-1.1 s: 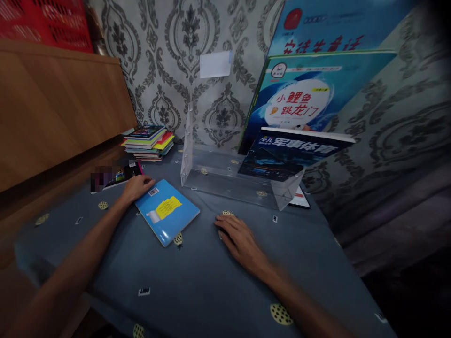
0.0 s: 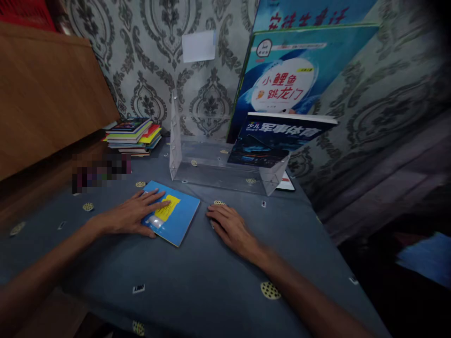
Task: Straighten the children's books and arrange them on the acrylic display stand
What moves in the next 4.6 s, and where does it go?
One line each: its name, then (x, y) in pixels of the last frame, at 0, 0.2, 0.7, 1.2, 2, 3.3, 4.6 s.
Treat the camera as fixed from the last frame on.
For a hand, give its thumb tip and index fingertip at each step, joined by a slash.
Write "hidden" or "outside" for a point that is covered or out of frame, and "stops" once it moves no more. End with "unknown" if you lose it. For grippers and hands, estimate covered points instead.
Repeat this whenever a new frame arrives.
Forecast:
light blue book with yellow label and barcode: (167, 211) (166, 210) (172, 212) (172, 221) (198, 233) (237, 236) (247, 241)
left hand: (155, 235)/(169, 202) (157, 234)/(168, 210) (190, 233)/(183, 216) (167, 214)/(168, 201) (190, 219)/(189, 202) (230, 223)/(223, 204) (222, 213)/(224, 200)
right hand: (212, 221)/(204, 216) (211, 221)/(203, 217) (222, 212)/(214, 207) (219, 218)/(210, 209) (236, 217)/(225, 207) (260, 213)/(252, 204) (268, 214)/(258, 205)

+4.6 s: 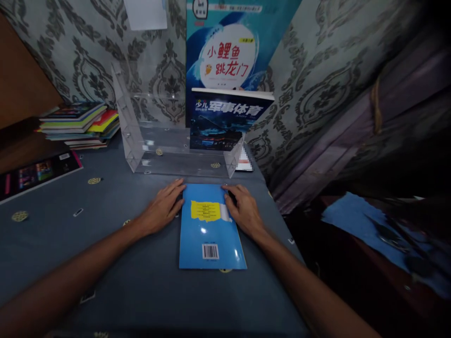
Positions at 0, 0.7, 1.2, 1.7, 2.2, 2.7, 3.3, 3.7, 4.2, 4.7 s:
left hand: (183, 200)/(187, 187) (183, 200)/(187, 186) (176, 198)/(186, 182) (171, 196)/(184, 189) (167, 195)/(181, 183) stops
right hand: (226, 195)/(219, 188) (222, 198)/(217, 188) (198, 204)/(198, 192) (194, 206)/(192, 194) (176, 208)/(183, 198) (179, 203)/(182, 200) (179, 201)/(182, 205) stops

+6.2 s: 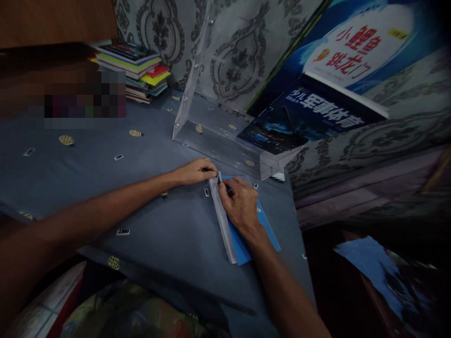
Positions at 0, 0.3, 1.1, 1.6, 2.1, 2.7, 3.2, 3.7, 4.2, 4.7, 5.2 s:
light blue book with yellow label and barcode: (242, 217) (242, 217) (241, 218) (242, 216) (241, 213) (242, 204) stops
left hand: (216, 175)/(217, 179) (219, 177)/(218, 179) (212, 178)/(216, 179) (210, 179)/(214, 179) (210, 178)/(216, 177) (212, 189)/(217, 189) (218, 217)/(215, 218) (222, 228)/(216, 226) (222, 230)/(215, 224) (224, 233)/(216, 223) (225, 234)/(215, 223)
right hand: (221, 182)/(217, 190) (221, 182)/(218, 191) (222, 182)/(219, 192) (215, 183)/(214, 187) (227, 272)/(226, 228) (222, 239)/(226, 223) (226, 238)/(223, 226) (230, 237)/(223, 226) stops

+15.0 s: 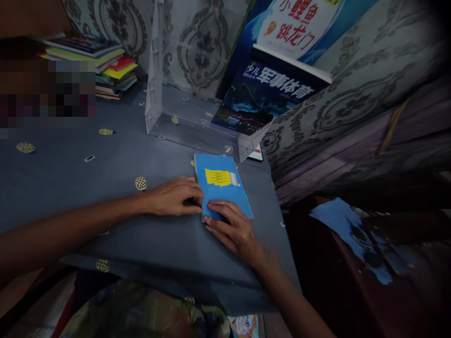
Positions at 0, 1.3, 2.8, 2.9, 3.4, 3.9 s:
light blue book with yellow label and barcode: (221, 187) (227, 190) (233, 189) stops
left hand: (204, 211)/(198, 210) (199, 178)/(198, 172) (194, 184)/(199, 188) (190, 183)/(200, 184) (190, 187)/(194, 188) (192, 186)/(194, 189)
right hand: (208, 225)/(202, 221) (240, 237)/(234, 238) (200, 185)/(202, 187) (197, 191)/(202, 190) stops

